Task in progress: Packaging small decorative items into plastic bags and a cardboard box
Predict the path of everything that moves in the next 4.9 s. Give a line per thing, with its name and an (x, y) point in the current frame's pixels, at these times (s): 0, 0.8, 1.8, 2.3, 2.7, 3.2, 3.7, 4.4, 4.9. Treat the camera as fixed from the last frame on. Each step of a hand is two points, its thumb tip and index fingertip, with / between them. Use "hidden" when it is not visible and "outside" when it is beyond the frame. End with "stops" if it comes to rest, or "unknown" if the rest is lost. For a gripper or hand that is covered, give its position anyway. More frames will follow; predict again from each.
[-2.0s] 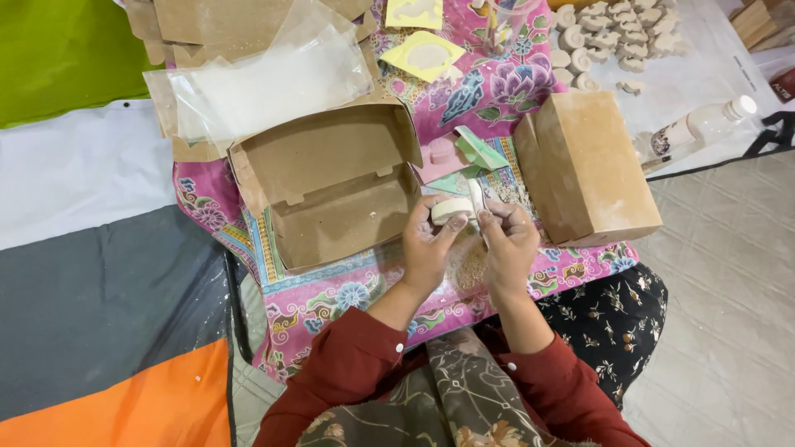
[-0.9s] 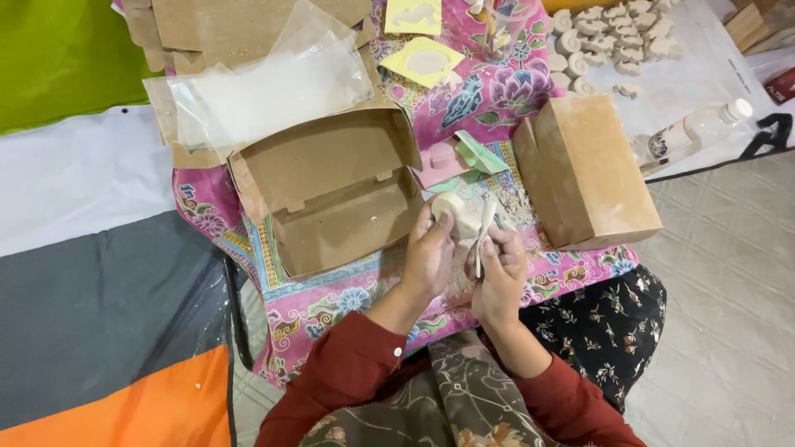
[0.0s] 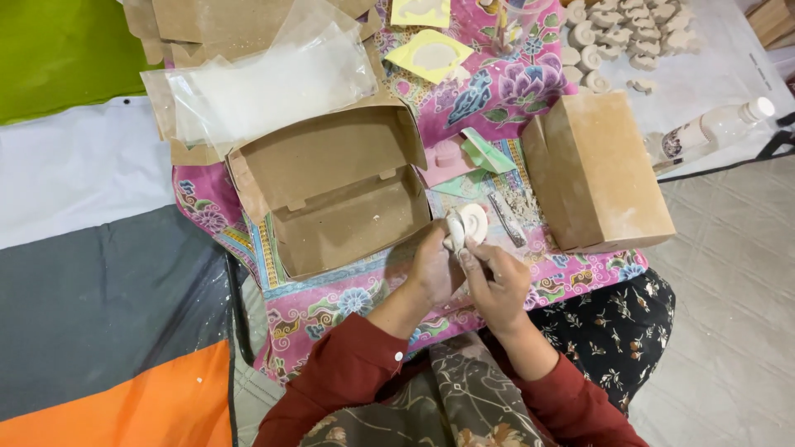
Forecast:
small white toothbrush: (462, 246) (479, 218) (466, 246) (488, 238) (492, 238) (470, 253) (489, 224) (490, 222) (500, 210)
left hand: (453, 219)/(477, 214) (449, 215)/(478, 210) (440, 215)/(474, 207) (446, 215)/(470, 199) (447, 217)/(475, 205) (441, 214)/(471, 202) (439, 210)/(467, 207) (459, 225)/(475, 203) (484, 242)/(457, 190)
right hand: (462, 252)/(467, 252) (485, 225)/(485, 228) (467, 253)/(466, 254) (496, 239)/(485, 229) (494, 233)/(488, 228) (466, 248)/(469, 242) (492, 219)/(497, 226) (495, 219)/(497, 219) (502, 206)/(508, 203)

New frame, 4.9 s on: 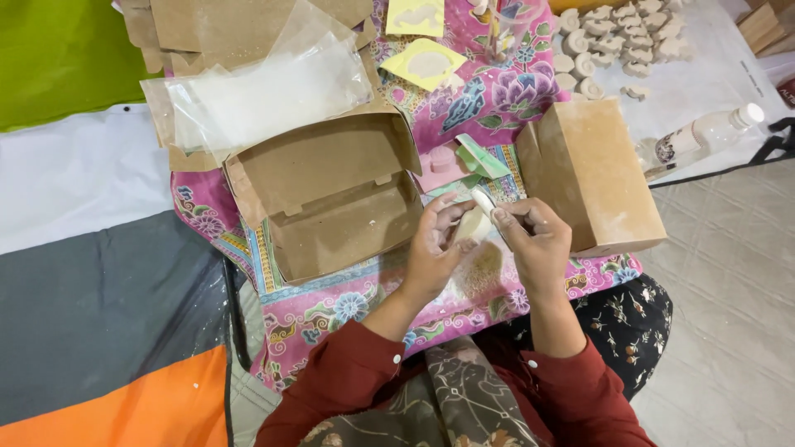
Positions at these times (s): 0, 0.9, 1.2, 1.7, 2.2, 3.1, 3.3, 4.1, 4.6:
white spiral plaster figure: (472, 226) (473, 226) (471, 221) (447, 216) (453, 219) (452, 231) (446, 231) (446, 231) (486, 238)
small white toothbrush: (494, 214) (497, 220) (495, 208) (470, 255) (464, 259) (481, 221) (452, 256) (485, 262) (485, 262)
left hand: (478, 245)/(451, 194) (477, 247)/(459, 199) (450, 223)/(463, 207) (437, 211)/(444, 219) (445, 216)/(451, 214) (432, 214)/(460, 209) (423, 210)/(458, 205) (425, 211)/(454, 203) (480, 225)/(495, 219)
right hand: (496, 210)/(502, 207) (503, 215)/(508, 213) (503, 206)/(504, 209) (467, 254)/(474, 249) (459, 259)/(464, 252) (481, 223)/(483, 224) (447, 256)/(451, 257) (496, 244)/(492, 227) (530, 180)/(511, 162)

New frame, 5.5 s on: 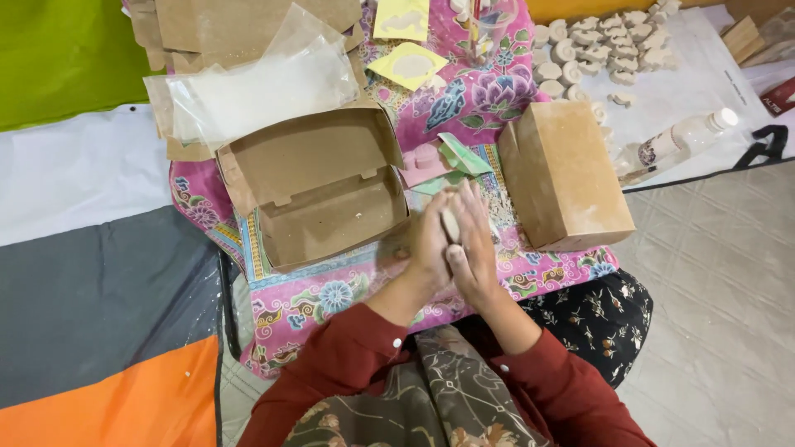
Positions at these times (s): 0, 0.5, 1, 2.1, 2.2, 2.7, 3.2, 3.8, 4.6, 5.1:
white spiral plaster figure: (450, 225) (443, 220) hidden (452, 202) (452, 202) (442, 214) (492, 194) (470, 227) (449, 233) (451, 208)
left hand: (444, 195)/(459, 191) (426, 190)/(439, 173) (443, 188)/(453, 174) (445, 191)/(457, 183) (442, 193)/(453, 184) (429, 191)/(443, 186) (501, 274)/(483, 210) (463, 203)/(460, 202) (444, 207)/(450, 207) (439, 201)/(446, 173)
right hand: (457, 249)/(452, 196) (452, 180)/(438, 196) (447, 176)/(441, 146) (446, 214)/(457, 217) (448, 213)/(456, 219) (482, 213)/(468, 217) (505, 193)/(493, 188) (502, 217)/(489, 178) (458, 199)/(439, 177) (462, 212)/(456, 188)

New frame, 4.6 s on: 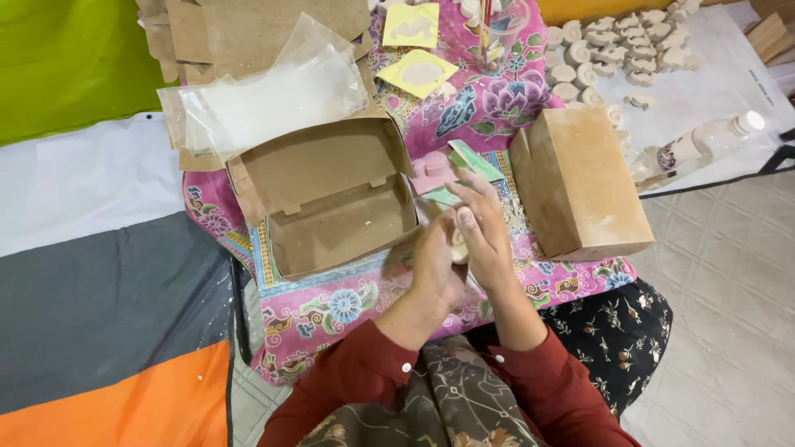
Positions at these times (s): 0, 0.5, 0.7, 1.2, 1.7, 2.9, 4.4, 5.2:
white spiral plaster figure: (458, 242) (461, 216) (486, 207) (486, 223) (478, 233) (481, 216) (505, 255) (479, 272)
clear plastic bag: (297, 75) (297, 75) (297, 75) (297, 75) (297, 75) outside (436, 206) (424, 259)
left hand: (454, 215)/(460, 214) (449, 210)/(456, 181) (488, 247)/(463, 189) (474, 235)/(470, 204) (445, 228)/(441, 216) outside (404, 201)/(394, 191) (432, 270)/(427, 217)
right hand: (468, 209)/(449, 185) (472, 220)/(466, 195) (492, 209)/(489, 193) (499, 213)/(509, 199) (484, 218)/(480, 207) (482, 201)/(479, 185) (519, 233)/(514, 234) (460, 274)/(459, 248)

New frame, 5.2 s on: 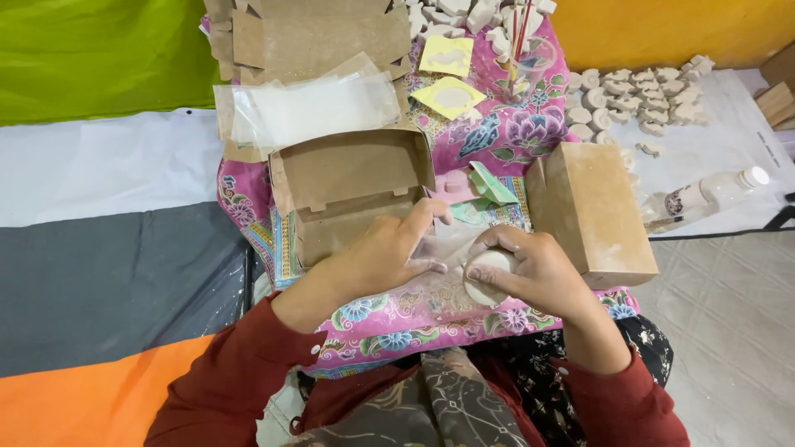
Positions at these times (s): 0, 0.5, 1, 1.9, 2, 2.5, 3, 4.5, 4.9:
white spiral plaster figure: (489, 277) (476, 270) (470, 273) (462, 238) (456, 240) (446, 245) (432, 252) (333, 122) (319, 57)
clear plastic bag: (441, 258) (436, 267) (429, 273) (435, 265) (432, 266) (438, 265) (457, 215) (335, 46) (321, 46)
left hand: (446, 270)/(447, 221) (438, 270)/(458, 243) (437, 243)/(429, 252) (424, 256)/(432, 246) (419, 255)/(427, 247) (434, 228)/(457, 225) (437, 190)/(479, 164) (331, 102)/(328, 79) (316, 69)/(310, 56)
right hand: (471, 278)/(472, 253) (462, 266)/(466, 249) (457, 269)/(460, 254) (463, 248)/(461, 221) (461, 249)/(461, 220) (451, 243)/(458, 227) (525, 256)/(535, 146) (368, 20)/(359, 29) (329, 41)/(326, 34)

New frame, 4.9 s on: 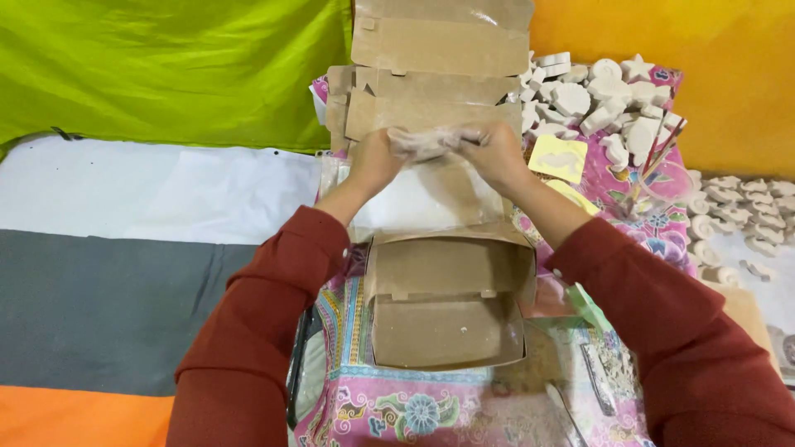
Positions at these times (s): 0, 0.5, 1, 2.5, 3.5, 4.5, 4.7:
white spiral plaster figure: (426, 149) (435, 171) (435, 171) (435, 179) (436, 177) (461, 193) (462, 267)
clear plastic bag: (434, 143) (438, 195) (437, 195) (438, 179) (441, 178) (458, 187) (464, 269)
left hand: (419, 157)/(414, 143) (412, 220)/(424, 209) (408, 215)/(415, 209) (419, 167)/(411, 168) (435, 185)/(430, 161) (449, 195)/(453, 188) (469, 270)/(469, 280)
right hand: (445, 144)/(443, 136) (464, 225)/(452, 211) (449, 227)/(442, 221) (460, 171)/(456, 177) (457, 173)/(457, 176) (466, 180)/(460, 182) (477, 257)/(460, 240)

